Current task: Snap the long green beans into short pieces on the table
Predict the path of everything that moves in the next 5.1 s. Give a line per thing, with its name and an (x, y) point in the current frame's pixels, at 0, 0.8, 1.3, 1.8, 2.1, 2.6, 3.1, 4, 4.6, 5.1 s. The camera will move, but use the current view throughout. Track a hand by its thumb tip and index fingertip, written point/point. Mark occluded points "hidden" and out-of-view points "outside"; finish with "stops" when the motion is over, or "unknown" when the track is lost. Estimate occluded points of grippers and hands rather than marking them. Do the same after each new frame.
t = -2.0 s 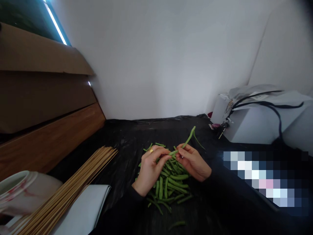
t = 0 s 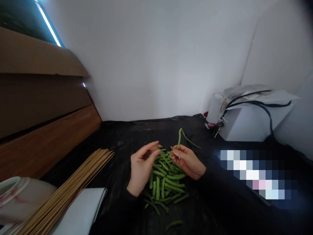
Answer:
long green bean: (180, 133) (188, 139) (191, 138) (186, 134) (183, 135) (183, 131) (182, 136) (200, 163) (197, 172) (196, 146)
left hand: (160, 151)/(159, 144) (160, 153)/(162, 152) (163, 157)/(165, 154) (163, 157)/(165, 154) (166, 160)/(168, 156) (168, 161)/(168, 160) (166, 158)/(167, 152) (163, 156)/(166, 153) (163, 158)/(164, 158) (164, 158)/(166, 157)
right hand: (173, 150)/(174, 150) (176, 146)/(176, 145) (169, 155)/(168, 153) (173, 150)/(173, 149) (173, 152)/(173, 151) (172, 156)/(171, 154) (171, 154)/(171, 153) (172, 152)/(171, 150) (169, 154)/(168, 153) (174, 149)/(172, 151)

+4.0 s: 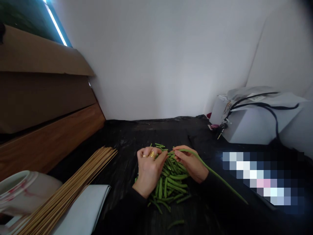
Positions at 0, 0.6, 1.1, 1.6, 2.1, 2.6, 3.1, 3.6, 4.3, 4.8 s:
long green bean: (204, 164) (200, 172) (199, 146) (196, 143) (200, 145) (195, 154) (194, 158) (190, 145) (184, 149) (184, 147)
left hand: (166, 155)/(169, 152) (166, 157)/(167, 157) (168, 157)/(169, 156) (170, 159)/(173, 158) (164, 153)/(165, 152) (167, 156)/(168, 156) (167, 156)/(167, 154) (169, 158)/(171, 159) (171, 162)/(173, 159) (171, 163)/(173, 163)
right hand: (175, 151)/(174, 150) (173, 154)/(172, 153) (177, 149)/(176, 150) (175, 153)/(173, 156) (178, 148)/(177, 151) (175, 150)/(175, 152) (172, 153)/(174, 153) (174, 152)/(174, 153) (176, 152)/(176, 158) (176, 153)/(177, 159)

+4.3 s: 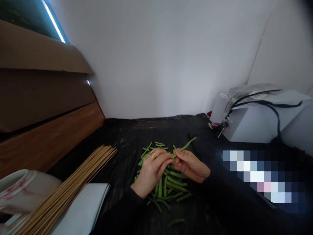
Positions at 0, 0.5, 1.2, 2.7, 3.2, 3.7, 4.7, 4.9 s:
long green bean: (184, 148) (184, 146) (189, 143) (179, 145) (183, 151) (181, 151) (170, 151) (169, 154)
left hand: (171, 161)/(173, 158) (171, 162)/(173, 162) (168, 159)/(169, 153) (171, 162)/(170, 165) (166, 152)/(166, 154) (165, 154)/(166, 151) stops

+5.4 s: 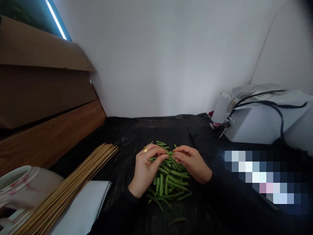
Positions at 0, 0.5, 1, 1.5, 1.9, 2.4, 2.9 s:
left hand: (167, 155)/(168, 156) (156, 145)/(156, 144) (165, 152)/(166, 152) (165, 152)/(165, 153) (164, 151)/(164, 152) (166, 153)/(165, 156) (167, 155)/(166, 161)
right hand: (174, 154)/(173, 153) (176, 150)/(175, 151) (172, 155)/(171, 156) (175, 155)/(172, 156) (174, 157)/(172, 159) (176, 154)/(174, 156) (173, 161)/(169, 164)

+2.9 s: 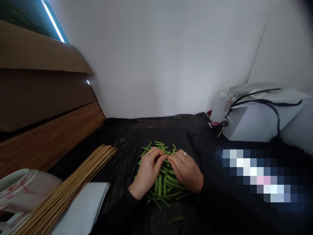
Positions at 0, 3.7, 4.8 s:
long arched green bean: hidden outside (196, 143)
left hand: (166, 155)/(164, 161) outside/(162, 226) (161, 142)/(167, 148)
right hand: (171, 161)/(168, 165) (171, 168)/(156, 192) (198, 128)/(192, 132)

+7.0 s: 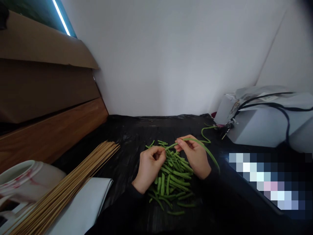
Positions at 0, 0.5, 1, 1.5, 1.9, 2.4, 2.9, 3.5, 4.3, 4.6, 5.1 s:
long arched green bean: (200, 142) (202, 141) (200, 139) (197, 144) (198, 146) (196, 148) (196, 152) (198, 147) (201, 147) (197, 148) (205, 138)
left hand: (165, 152)/(167, 153) (163, 154)/(163, 157) (171, 157)/(171, 168) (173, 159)/(171, 162) (173, 159)/(171, 163) (163, 147)/(164, 149) (172, 155)/(166, 159) (168, 152)/(168, 158) (151, 139)/(152, 147) (170, 154)/(164, 158) (167, 150)/(165, 156)
right hand: (178, 140)/(178, 141) (179, 139)/(178, 142) (174, 145)/(173, 147) (172, 145)/(171, 144) (174, 144)/(175, 145) (174, 145)/(175, 149) (169, 149)/(171, 153) (172, 146)/(172, 147) (172, 147)/(173, 150) (170, 150)/(171, 152) (174, 145)/(174, 148)

